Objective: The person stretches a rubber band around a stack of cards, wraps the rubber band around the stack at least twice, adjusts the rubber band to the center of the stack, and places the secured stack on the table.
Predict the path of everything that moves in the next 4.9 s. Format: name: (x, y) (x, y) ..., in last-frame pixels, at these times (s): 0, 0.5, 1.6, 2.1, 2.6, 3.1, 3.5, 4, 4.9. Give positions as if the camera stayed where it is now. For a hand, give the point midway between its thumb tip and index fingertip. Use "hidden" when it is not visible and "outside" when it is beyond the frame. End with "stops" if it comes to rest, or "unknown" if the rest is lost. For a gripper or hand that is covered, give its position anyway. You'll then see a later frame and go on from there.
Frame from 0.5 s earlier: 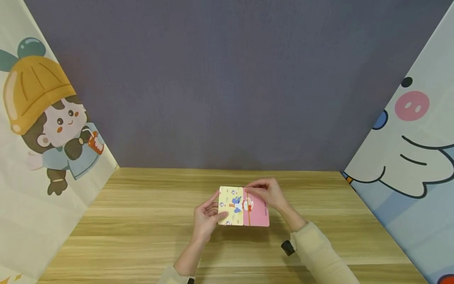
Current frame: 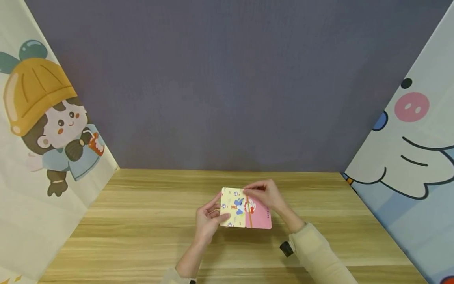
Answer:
pink and yellow card stack: (245, 208) (244, 207) (239, 203) (236, 198) stops
orange rubber band: (250, 209) (247, 208) (241, 203) (239, 198) stops
left hand: (226, 206) (224, 206) (220, 202) (217, 198) (217, 195) (218, 196) stops
right hand: (247, 193) (252, 188) (266, 201) (260, 217) (252, 226) (249, 220) (246, 218) (240, 219) (238, 221)

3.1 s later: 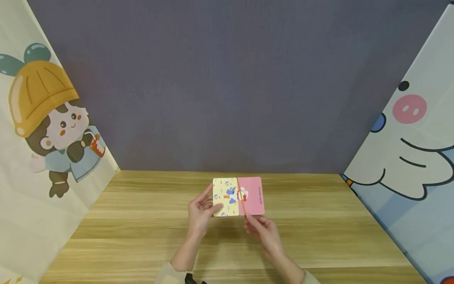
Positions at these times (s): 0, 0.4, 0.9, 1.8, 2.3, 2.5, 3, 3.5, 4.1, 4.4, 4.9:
right hand: (249, 220) (246, 219) (241, 220) (238, 222) (249, 224) (258, 219) (272, 202) (264, 196) (262, 194) (260, 194) (257, 195)

